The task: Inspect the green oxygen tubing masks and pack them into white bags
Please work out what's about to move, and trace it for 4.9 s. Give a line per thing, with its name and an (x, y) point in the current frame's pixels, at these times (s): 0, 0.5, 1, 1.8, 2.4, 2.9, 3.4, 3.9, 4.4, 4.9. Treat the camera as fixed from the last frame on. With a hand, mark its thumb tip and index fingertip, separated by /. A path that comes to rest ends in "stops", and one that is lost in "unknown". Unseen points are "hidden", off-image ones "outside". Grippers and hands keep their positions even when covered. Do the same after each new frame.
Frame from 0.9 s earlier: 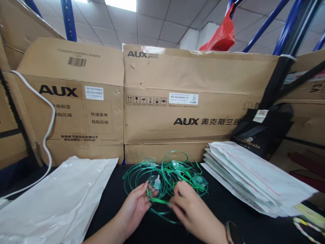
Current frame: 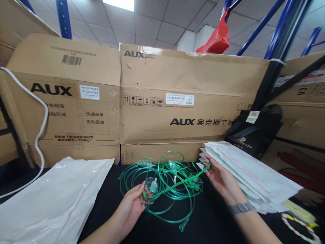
clear green oxygen mask with strap and tubing: (150, 190) (150, 191) (150, 193) (164, 230) (161, 215) stops
left hand: (145, 186)/(147, 182) (145, 186)/(147, 182) (143, 184)/(146, 183) (163, 201)/(163, 214) (160, 199)/(159, 207) (160, 195)/(159, 208) (160, 197)/(160, 208) (159, 195)/(159, 206) stops
right hand: (209, 158)/(207, 154) (221, 158)/(221, 157) (195, 163)/(193, 164) (161, 212)/(171, 214) (169, 184)/(169, 190) (165, 192)/(163, 193) (169, 192)/(170, 194) (168, 193)/(168, 192) (165, 196)/(163, 197) (164, 200)/(162, 203)

